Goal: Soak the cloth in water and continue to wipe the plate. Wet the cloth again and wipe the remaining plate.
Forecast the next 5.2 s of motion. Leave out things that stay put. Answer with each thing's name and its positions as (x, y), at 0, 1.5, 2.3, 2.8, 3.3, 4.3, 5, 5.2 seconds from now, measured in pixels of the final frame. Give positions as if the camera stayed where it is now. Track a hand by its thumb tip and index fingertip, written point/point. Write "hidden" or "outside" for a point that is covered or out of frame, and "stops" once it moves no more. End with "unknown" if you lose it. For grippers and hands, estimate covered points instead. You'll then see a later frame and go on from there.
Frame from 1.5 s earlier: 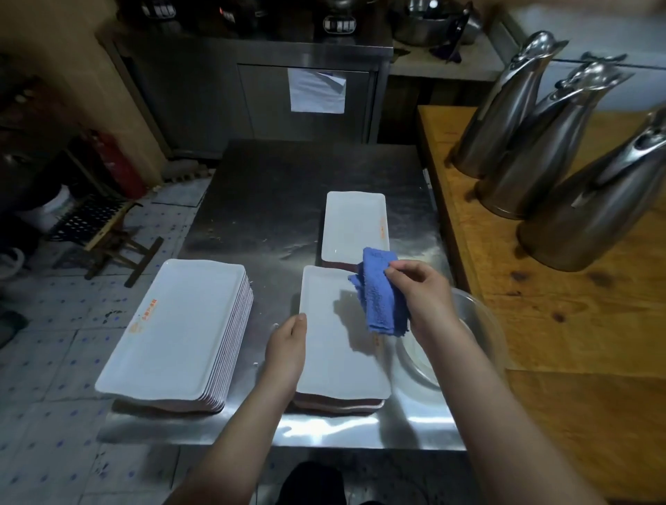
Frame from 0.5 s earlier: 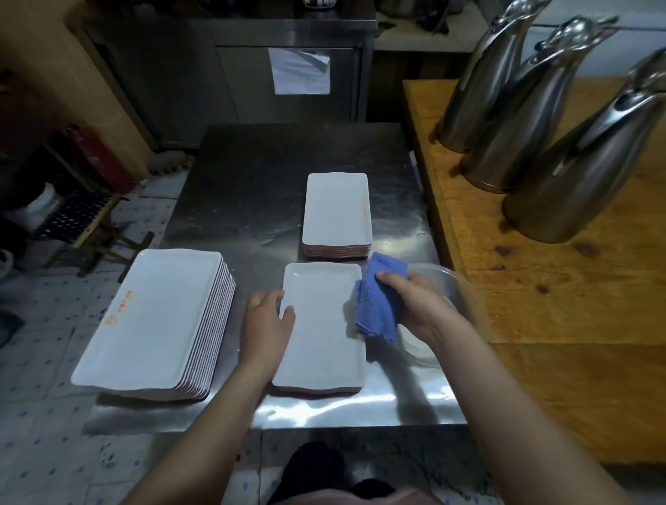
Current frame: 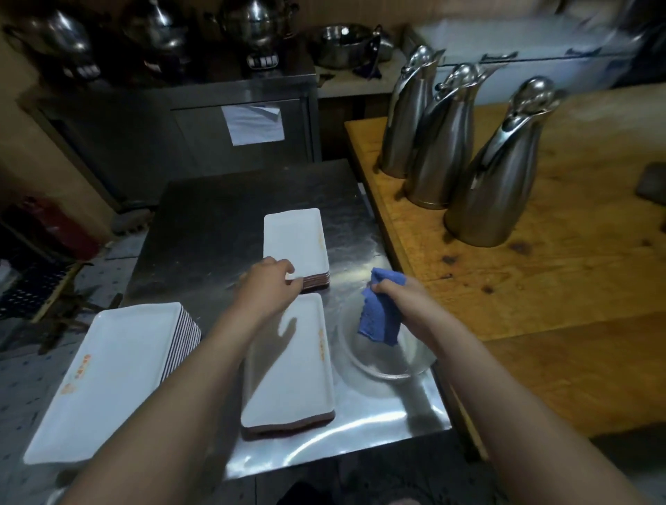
blue cloth: (381, 307) (392, 330) (384, 297) (377, 286) (389, 300) (393, 294) (388, 296) (388, 288)
left hand: (297, 273)/(291, 266) (333, 248)/(327, 221) (327, 227)/(315, 219) (320, 201)/(302, 196) (331, 199)/(313, 195) (327, 214)/(311, 210) stops
right hand: (371, 286)/(370, 288) (380, 291)/(378, 299) (378, 275)/(370, 279) (369, 250)/(369, 288) (387, 301)/(377, 311) (381, 297)/(384, 307) (373, 286)/(372, 309) (371, 277)/(374, 292)

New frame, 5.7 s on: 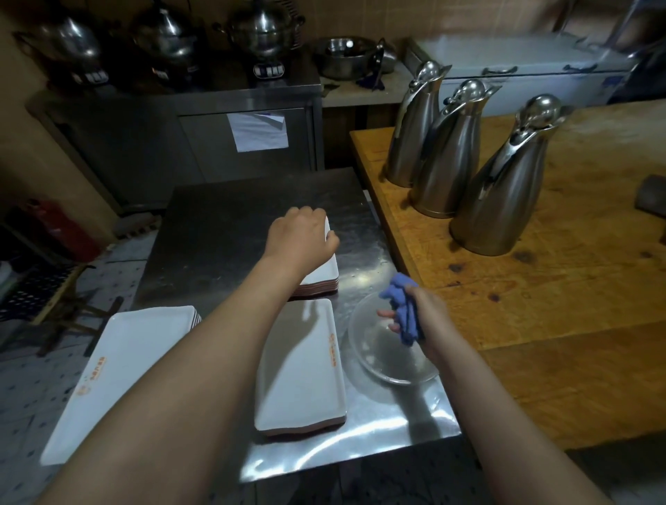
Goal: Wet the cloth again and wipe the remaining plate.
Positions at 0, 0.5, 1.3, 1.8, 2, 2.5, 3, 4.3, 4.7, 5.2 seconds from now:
blue cloth: (403, 307) (390, 291) (332, 239) (329, 246) (329, 247) (337, 242) (292, 296) (251, 377) (302, 309) (279, 328)
white rectangular plate: (319, 267) (319, 267) (319, 267) (303, 253) (300, 253) (284, 240) (306, 271) (291, 346) (286, 343) (284, 331)
left hand: (330, 225)/(315, 220) (305, 233)/(292, 223) (272, 240)/(270, 242) (285, 257)/(277, 252) (275, 252)/(274, 252) (261, 239)/(257, 239) (273, 273)/(272, 274) (225, 315)/(244, 301) (232, 317)/(259, 311) (234, 312)/(250, 293)
right hand: (400, 287)/(389, 288) (393, 263)/(376, 270) (334, 230)/(327, 232) (330, 235)/(323, 240) (330, 236)/(321, 240) (339, 226)/(334, 231) (289, 273)/(293, 265) (245, 361)/(232, 305) (301, 297)/(302, 253) (276, 326)/(287, 277)

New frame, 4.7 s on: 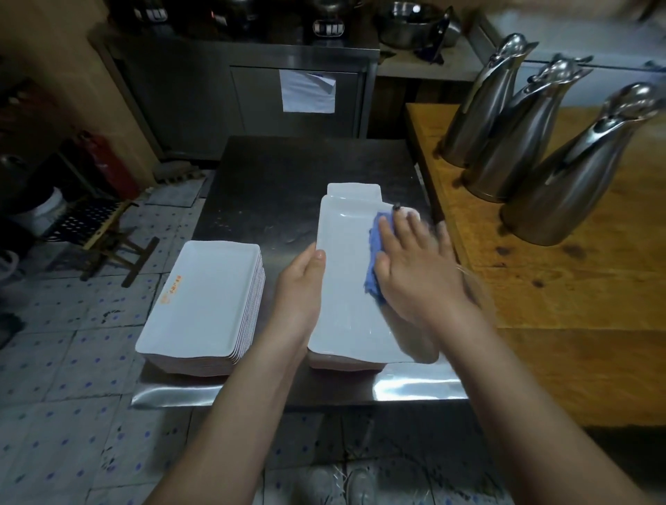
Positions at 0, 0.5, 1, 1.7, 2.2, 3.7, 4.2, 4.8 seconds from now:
blue cloth: (377, 256) (353, 270) (389, 240) (391, 261) (388, 271) (377, 288) (372, 299) (376, 262)
white rectangular plate: (369, 279) (364, 271) (371, 271) (376, 289) (361, 272) (346, 300) (345, 314) (347, 344)
left hand: (319, 251)/(344, 249) (319, 248)/(330, 235) (319, 242)/(338, 236) (326, 256)/(348, 256) (312, 244)/(333, 246) (308, 279)/(318, 282) (309, 298)/(311, 312) (313, 253)/(315, 252)
right hand: (380, 244)/(382, 205) (352, 267)/(365, 225) (396, 232)/(396, 196) (391, 253)/(396, 222) (385, 266)/(381, 243) (378, 263)/(385, 256) (369, 286)/(375, 283) (378, 243)/(382, 240)

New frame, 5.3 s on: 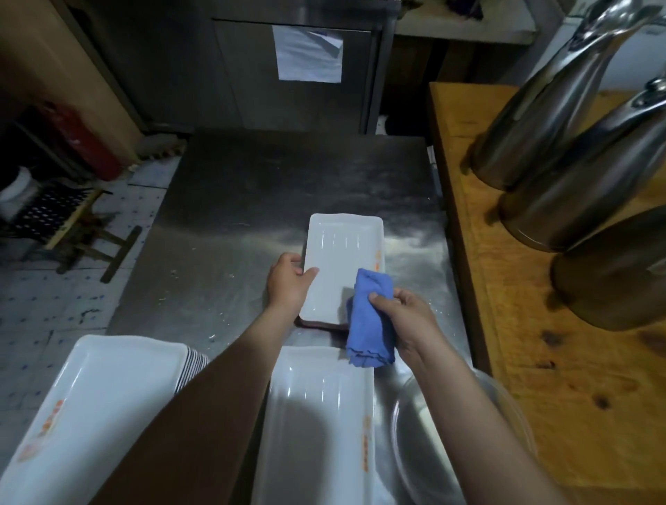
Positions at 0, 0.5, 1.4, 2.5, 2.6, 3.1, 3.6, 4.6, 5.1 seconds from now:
blue cloth: (370, 318) (386, 318) (254, 467) (295, 354) (341, 335) (306, 416) (323, 355) (284, 426) (327, 411)
white rectangular plate: (342, 268) (334, 271) outside outside outside outside outside (221, 472) (239, 467)
left hand: (315, 267)/(301, 262) (288, 255)/(285, 258) (243, 383)/(284, 379) (239, 405)/(278, 436) (229, 398)/(273, 424) (183, 371)/(230, 388) (199, 398)/(241, 431) (167, 363)/(207, 388) (184, 374)/(226, 401)
right hand: (369, 295)/(372, 294) (385, 296)/(390, 298) (242, 465)/(249, 378) (294, 359)/(301, 287) (341, 340)/(369, 277) (313, 409)/(321, 330) (319, 350)/(333, 283) (292, 433)/(287, 362) (316, 401)/(317, 342)

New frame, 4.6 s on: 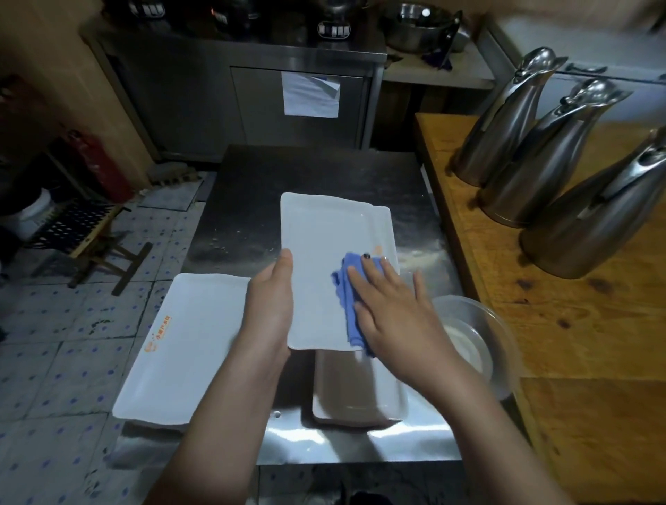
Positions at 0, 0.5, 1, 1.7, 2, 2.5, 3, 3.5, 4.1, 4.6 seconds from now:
blue cloth: (352, 297) (378, 288) (394, 271) (388, 309) (387, 339) (385, 348) (390, 292) (386, 259) (406, 249) (349, 268)
white rectangular plate: (341, 273) (346, 275) (362, 278) (358, 322) (350, 352) (355, 346) (352, 381) stops
white rectangular plate: hidden hidden hidden (365, 239) (365, 239) (365, 239) (365, 239) (364, 236) (341, 226) (367, 243)
left hand: (286, 244)/(310, 260) (298, 249)/(325, 263) (313, 251)/(339, 262) (317, 301)/(337, 315) (312, 334)/(329, 350) (319, 340)/(315, 345) (323, 277)/(318, 276) (342, 245)/(332, 245) (306, 224)/(306, 233) (328, 242)/(331, 250)
right hand: (359, 297)/(351, 259) (372, 279)/(369, 247) (391, 259)/(405, 241) (386, 293)/(403, 286) (378, 330)/(385, 318) (380, 336)/(385, 333) (393, 278)/(392, 280) (388, 244)/(384, 251) (410, 234)/(410, 241) (344, 250)/(353, 234)

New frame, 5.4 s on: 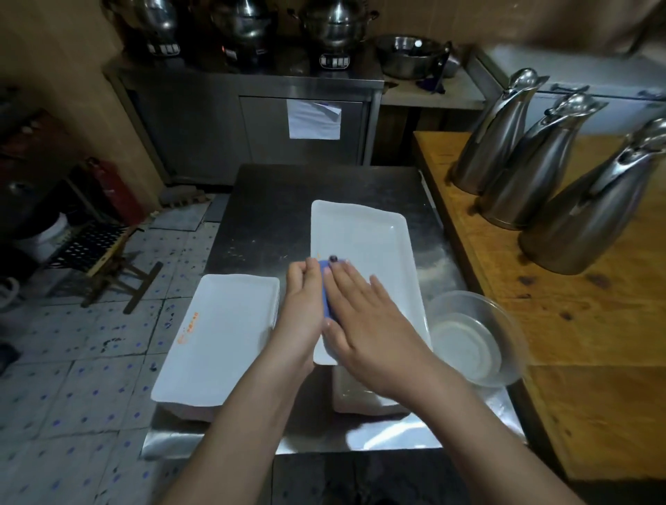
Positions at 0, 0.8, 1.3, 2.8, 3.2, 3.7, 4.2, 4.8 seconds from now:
blue cloth: (327, 292) (383, 234) (324, 289) (366, 277) (373, 292) (389, 308) (416, 334) (408, 339)
white rectangular plate: (366, 281) (381, 277) (361, 261) (336, 264) (345, 276) (371, 316) (379, 338) (377, 342)
left hand: (307, 251)/(322, 263) (320, 253)/(333, 259) (294, 239)/(312, 247) (292, 238)/(299, 252) (299, 248)/(306, 263) (321, 289)/(325, 301) (338, 320)/(341, 335) (340, 329)/(336, 330)
right hand: (325, 312)/(323, 260) (391, 229)/(394, 195) (323, 290)/(321, 246) (372, 272)/(372, 241) (380, 275)/(378, 258) (387, 290)/(402, 267) (415, 318)/(413, 315) (410, 320)/(404, 315)

